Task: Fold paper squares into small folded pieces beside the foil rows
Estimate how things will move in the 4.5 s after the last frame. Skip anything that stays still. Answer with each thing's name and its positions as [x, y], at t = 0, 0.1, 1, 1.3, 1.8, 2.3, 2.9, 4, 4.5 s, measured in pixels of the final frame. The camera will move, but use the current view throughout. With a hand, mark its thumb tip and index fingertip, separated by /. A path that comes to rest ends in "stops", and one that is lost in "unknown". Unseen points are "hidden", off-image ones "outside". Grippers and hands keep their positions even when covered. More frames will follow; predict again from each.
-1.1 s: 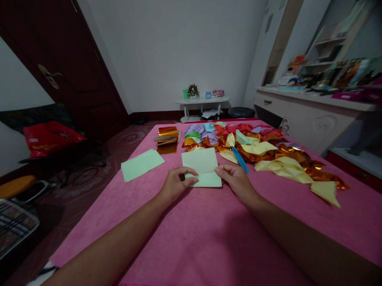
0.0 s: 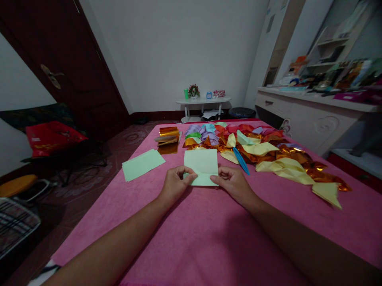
left hand: [196, 175]/[195, 176] [196, 175]/[195, 176] [197, 173]/[191, 179] [197, 173]/[189, 169] [201, 179]/[198, 173] [198, 179]/[195, 179] [200, 183]/[205, 186] [196, 189]/[197, 185] [206, 191]/[206, 181]
right hand: [210, 177]/[211, 178] [210, 176]/[212, 180] [214, 172]/[221, 183] [214, 173]/[220, 183] [215, 174]/[222, 183] [213, 178]/[221, 186] [213, 180]/[222, 185] [214, 179]/[222, 185] [214, 176]/[217, 183]

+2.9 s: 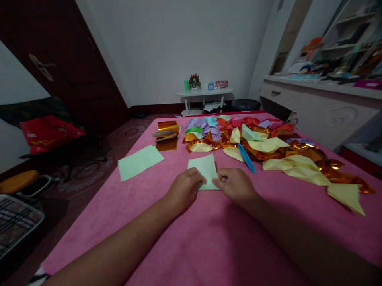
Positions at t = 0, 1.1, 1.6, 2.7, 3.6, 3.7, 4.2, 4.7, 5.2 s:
left hand: [201, 183]/[206, 186] [196, 190]/[197, 185] [207, 193]/[207, 181] [194, 180]/[196, 178] [195, 173]/[194, 166] [195, 174]/[194, 165] [191, 166]/[186, 156] [197, 168]/[195, 165] [196, 169]/[195, 152]
right hand: [215, 179]/[225, 186] [216, 179]/[224, 186] [216, 175]/[220, 183] [219, 175]/[217, 176] [218, 169]/[218, 162] [218, 169]/[219, 162] [220, 167]/[225, 159] [221, 171]/[215, 158] [221, 179]/[213, 157]

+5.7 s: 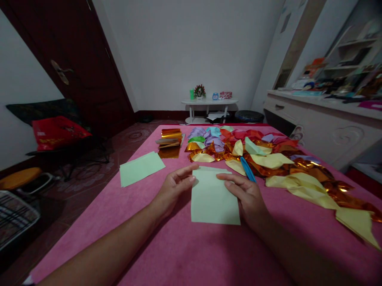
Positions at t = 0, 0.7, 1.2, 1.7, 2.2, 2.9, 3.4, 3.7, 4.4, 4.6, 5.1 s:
light green paper sheet: [214, 196] [210, 197] [210, 195] [210, 196] [211, 200] [209, 202] [209, 202] [211, 199] stops
left hand: [196, 179]/[199, 167] [207, 195]/[207, 182] [206, 191]/[205, 188] [206, 193]/[206, 183] [206, 194]/[209, 196] [204, 193]/[207, 196] [203, 193]/[207, 196] [200, 189]/[202, 192] [199, 186]/[201, 190] [198, 186]/[199, 190] [197, 185]/[195, 193]
right hand: [224, 182]/[218, 178] [214, 193]/[211, 181] [214, 191]/[212, 187] [215, 191]/[214, 191] [215, 192]/[215, 189] [217, 191]/[221, 195] [216, 190]/[218, 194] [220, 186]/[223, 189] [227, 181]/[231, 185] stops

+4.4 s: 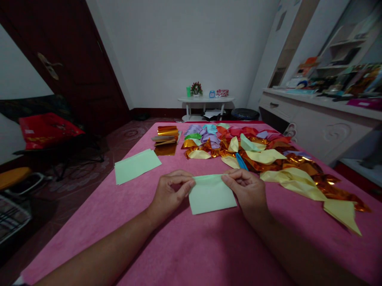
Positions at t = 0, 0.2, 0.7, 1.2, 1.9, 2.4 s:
left hand: [195, 181]/[197, 185] [194, 181]/[195, 186] [193, 181]/[191, 189] [193, 181]/[188, 184] [203, 185]/[206, 188] [201, 188]/[205, 193]
right hand: [222, 176]/[226, 180] [222, 175]/[226, 179] [222, 176]/[225, 180] [222, 175]/[227, 181] [217, 181]/[219, 185] [214, 184]/[218, 185]

